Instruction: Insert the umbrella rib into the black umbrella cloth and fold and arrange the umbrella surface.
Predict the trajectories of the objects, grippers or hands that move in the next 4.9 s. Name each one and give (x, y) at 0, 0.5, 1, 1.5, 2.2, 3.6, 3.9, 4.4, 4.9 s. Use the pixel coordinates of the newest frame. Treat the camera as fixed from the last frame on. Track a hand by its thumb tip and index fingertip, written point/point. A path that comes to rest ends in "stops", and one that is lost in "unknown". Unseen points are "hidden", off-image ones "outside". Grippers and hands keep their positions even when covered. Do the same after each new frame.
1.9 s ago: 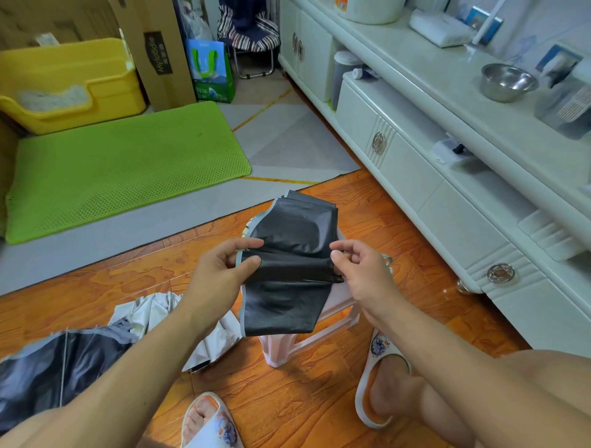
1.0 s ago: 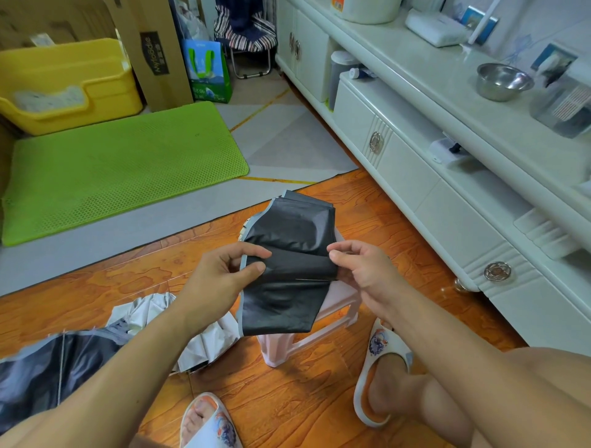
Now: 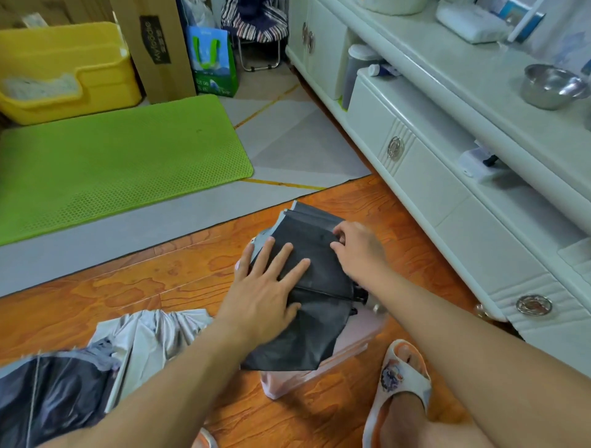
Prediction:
black folding umbrella with cream handle: (305, 286) (300, 284) (299, 299) (299, 301) (298, 305) (303, 283) (297, 278) (294, 287) (306, 285)
left hand: (302, 302)/(305, 258) (279, 294)/(268, 241) (252, 365)/(241, 363) (248, 368)/(241, 352) (235, 362)/(240, 346) (300, 291)/(302, 251) (282, 282)/(254, 230) (255, 332)/(254, 344) (256, 278)/(265, 297)
right hand: (333, 241)/(334, 234) (315, 259)/(319, 239) (320, 369)/(323, 366) (323, 358)/(325, 351) (322, 364)/(325, 343) (324, 245)/(327, 234) (307, 265)/(311, 244) (306, 267)/(312, 240) (336, 355)/(342, 331)

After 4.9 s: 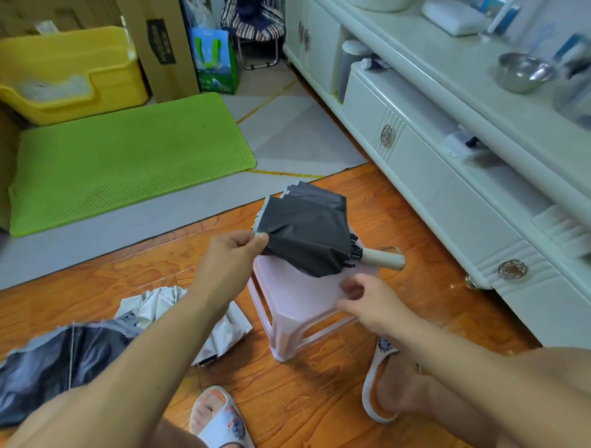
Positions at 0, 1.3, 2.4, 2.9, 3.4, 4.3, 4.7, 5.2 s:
black folding umbrella with cream handle: (307, 236) (305, 245) (302, 244) (313, 235) (318, 241) (318, 265) (314, 260) (313, 263)
left hand: (267, 230)/(274, 247) (264, 244)/(262, 270) (260, 236)/(267, 220) (308, 265)/(313, 231) (300, 274)/(313, 235) (305, 301)/(320, 251) (299, 290)/(310, 235) (294, 293)/(311, 244)
right hand: (334, 301)/(339, 284) (342, 262)/(344, 261) (337, 264)/(336, 256) (340, 220)/(344, 217) (383, 285)/(385, 273) (373, 304)/(367, 301) (374, 287)/(373, 280) (368, 291)/(377, 307)

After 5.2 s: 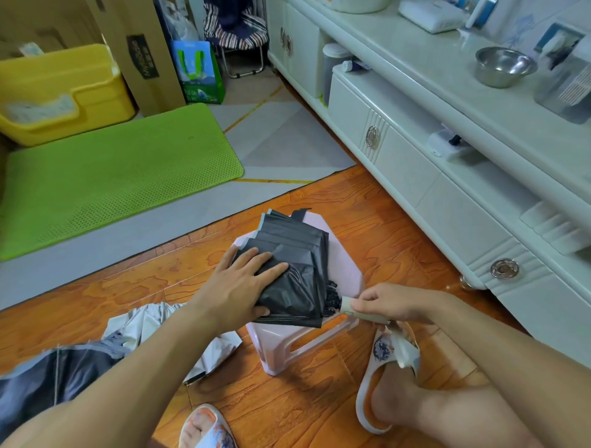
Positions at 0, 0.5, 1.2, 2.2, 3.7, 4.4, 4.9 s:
black folding umbrella with cream handle: (290, 276) (291, 277) (290, 278) (276, 293) (274, 250) (283, 239) (302, 236)
left hand: (272, 308)/(287, 257) (275, 303)/(281, 250) (278, 284)/(274, 253) (271, 324)/(238, 300) (217, 319)/(215, 322) (286, 257)/(275, 252) (230, 253)/(217, 260)
right hand: (347, 302)/(359, 318) (352, 317)/(354, 305) (301, 204)/(304, 204) (286, 342)/(280, 340) (338, 271)/(362, 283) (350, 277)/(367, 272) (369, 251)/(389, 255)

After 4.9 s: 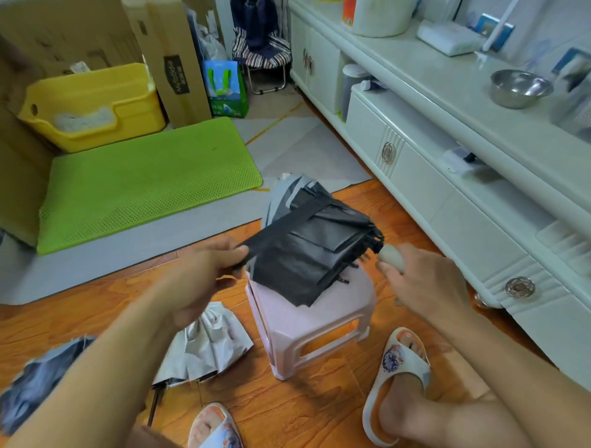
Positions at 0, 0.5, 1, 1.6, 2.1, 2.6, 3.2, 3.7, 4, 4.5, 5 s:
black folding umbrella with cream handle: (316, 241) (303, 234) (291, 279) (280, 282) (282, 275) (284, 281) (276, 287) (290, 282) (286, 281) (280, 277) (289, 279)
left hand: (250, 253)/(239, 258) (231, 303)/(231, 302) (235, 326)/(232, 337) (222, 322)/(219, 333) (232, 304)/(230, 315) (248, 310)/(247, 320) (258, 265)/(259, 282) (259, 287)/(257, 295) (262, 273)/(265, 267) (286, 255)/(295, 251) (270, 270)/(277, 259)
right hand: (379, 259)/(398, 263) (369, 258)/(384, 280) (326, 330)/(340, 336) (292, 267)/(316, 247) (327, 313)/(333, 318) (311, 354)/(335, 333) (290, 270)/(296, 247) (334, 252)/(318, 257) (316, 231)/(310, 246) (328, 222)/(318, 232) (341, 224)/(330, 233)

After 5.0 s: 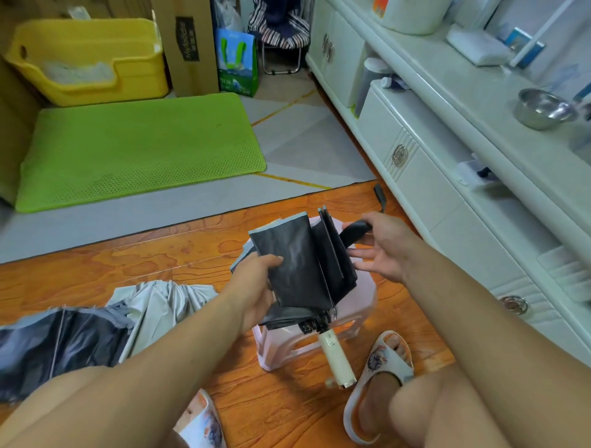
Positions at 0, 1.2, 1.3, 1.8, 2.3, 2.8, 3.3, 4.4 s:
black folding umbrella with cream handle: (299, 274) (302, 280) (302, 278) (293, 273) (294, 277) (320, 268) (306, 280) (304, 278)
left hand: (281, 263)/(288, 252) (256, 275)/(266, 281) (260, 269)/(266, 276) (266, 280)/(271, 282) (278, 273)/(283, 278) (273, 273)/(273, 293) (283, 275)/(289, 280) (306, 261)/(308, 263)
right hand: (359, 224)/(346, 232) (345, 215)/(342, 229) (321, 222)/(330, 242) (262, 292)/(257, 296) (318, 347)/(331, 343) (354, 323)/(349, 330) (342, 330)/(326, 345) (322, 304)/(321, 305)

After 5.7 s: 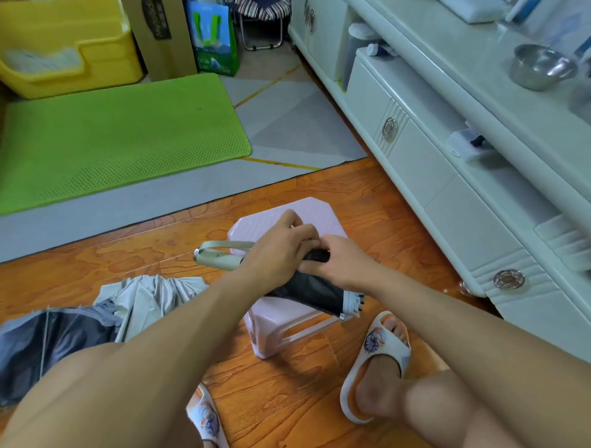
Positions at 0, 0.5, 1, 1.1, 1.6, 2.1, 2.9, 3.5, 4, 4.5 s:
black folding umbrella with cream handle: (300, 282) (291, 274) (296, 273) (296, 273) (300, 275) (297, 274) stops
left hand: (316, 238)/(316, 243) (263, 278)/(264, 256) (267, 267)/(266, 242) (267, 271)/(274, 245) (276, 262)/(279, 267) (280, 255)/(284, 239) (257, 237)/(260, 246) (270, 234)/(264, 245) (265, 243)/(268, 247) (266, 232)/(272, 238)
right hand: (299, 265)/(303, 260) (305, 243)/(305, 240) (330, 262)/(330, 245) (327, 265)/(329, 253) (333, 270)/(334, 250) (333, 274)/(336, 263) (342, 273)/(347, 257) (331, 258)/(332, 254) stops

